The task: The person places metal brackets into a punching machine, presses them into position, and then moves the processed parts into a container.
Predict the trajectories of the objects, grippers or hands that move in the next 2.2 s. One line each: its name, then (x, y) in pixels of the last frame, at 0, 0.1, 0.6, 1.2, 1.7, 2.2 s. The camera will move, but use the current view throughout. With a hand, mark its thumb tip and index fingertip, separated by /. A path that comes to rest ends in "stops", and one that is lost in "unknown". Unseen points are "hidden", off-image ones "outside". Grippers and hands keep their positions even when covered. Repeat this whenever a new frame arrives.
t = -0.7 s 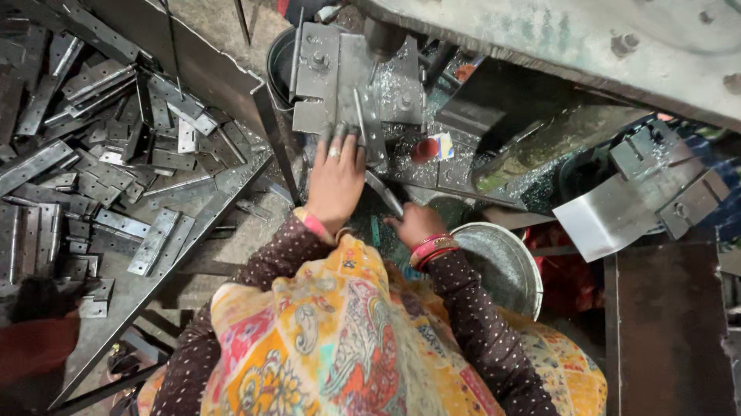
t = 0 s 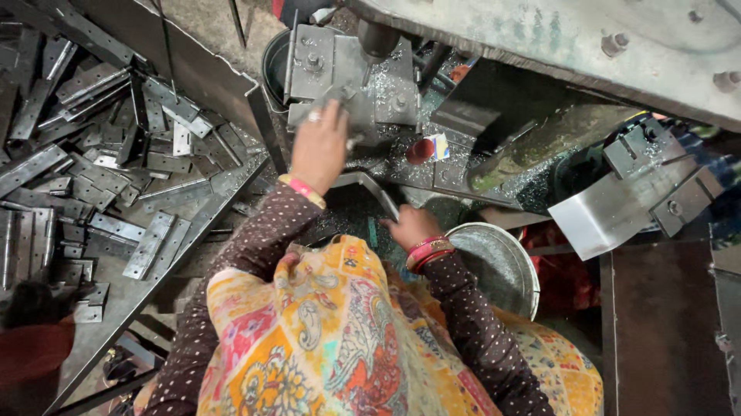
steel hinge bracket: (328, 106) (325, 92) (349, 110) (350, 89) (350, 82) (352, 79)
left hand: (343, 129)/(342, 114) (339, 126)/(314, 96) (358, 148)/(348, 117) (345, 122)/(341, 111) (347, 126)/(345, 115) (348, 117)/(353, 102)

